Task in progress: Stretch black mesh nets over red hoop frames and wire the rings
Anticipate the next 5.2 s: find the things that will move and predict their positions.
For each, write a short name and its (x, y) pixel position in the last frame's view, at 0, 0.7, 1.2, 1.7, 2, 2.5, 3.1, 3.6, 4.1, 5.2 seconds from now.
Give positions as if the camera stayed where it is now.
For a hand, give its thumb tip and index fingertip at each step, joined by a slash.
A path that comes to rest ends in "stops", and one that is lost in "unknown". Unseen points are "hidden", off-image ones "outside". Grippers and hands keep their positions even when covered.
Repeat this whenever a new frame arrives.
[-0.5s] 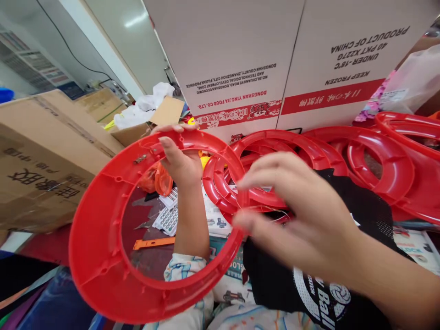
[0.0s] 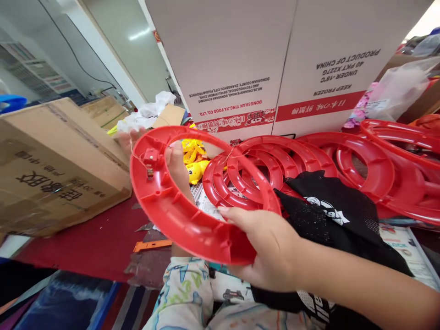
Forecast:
red plastic hoop frame: (205, 194) (182, 185) (147, 201) (145, 209) (150, 199) (142, 221) (172, 212) (205, 215) (194, 203) (227, 232)
thin wire strand: (201, 228) (128, 235) (159, 262) (251, 165) (256, 163) (245, 173) (256, 186) (262, 193) (254, 181) (259, 184)
left hand: (177, 141)/(186, 144) (275, 160)/(281, 168) (188, 137)/(201, 133) (181, 140)/(193, 138) (182, 139)/(196, 139) (175, 141)/(187, 136) (235, 185)/(232, 173) (254, 208)/(250, 194) (243, 204)/(237, 190) (254, 207)/(251, 199)
right hand: (225, 249)/(221, 215) (257, 209)/(252, 214) (230, 271)/(229, 268) (242, 162)/(248, 175) (264, 126)/(267, 138) (250, 197)/(256, 188) (247, 251)/(258, 242) (251, 256)/(263, 251) (250, 238)/(248, 239) (260, 221)/(255, 223)

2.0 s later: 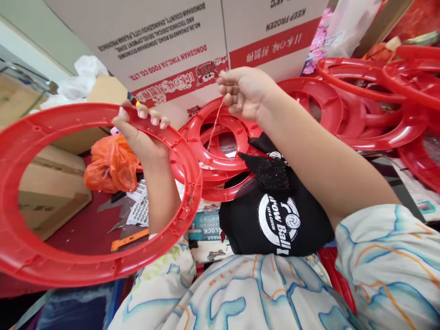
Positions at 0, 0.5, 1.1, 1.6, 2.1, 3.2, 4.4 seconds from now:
red plastic hoop frame: (93, 192) (89, 218) (119, 200) (164, 192) (147, 184) (190, 203) (177, 169)
thin wire strand: (215, 124) (200, 136) (220, 150) (227, 156) (218, 145) (221, 146) (209, 149)
left hand: (109, 109)/(127, 104) (95, 112)/(111, 103) (189, 152)/(181, 139) (221, 173)/(217, 159) (208, 171)/(201, 158) (220, 172)/(217, 164) (236, 209)/(231, 177)
right hand: (212, 71)/(219, 88) (210, 162)/(216, 151) (219, 213)/(230, 202) (221, 217)/(235, 209) (221, 201)/(221, 203) (227, 183)/(224, 186) (236, 181)/(232, 191)

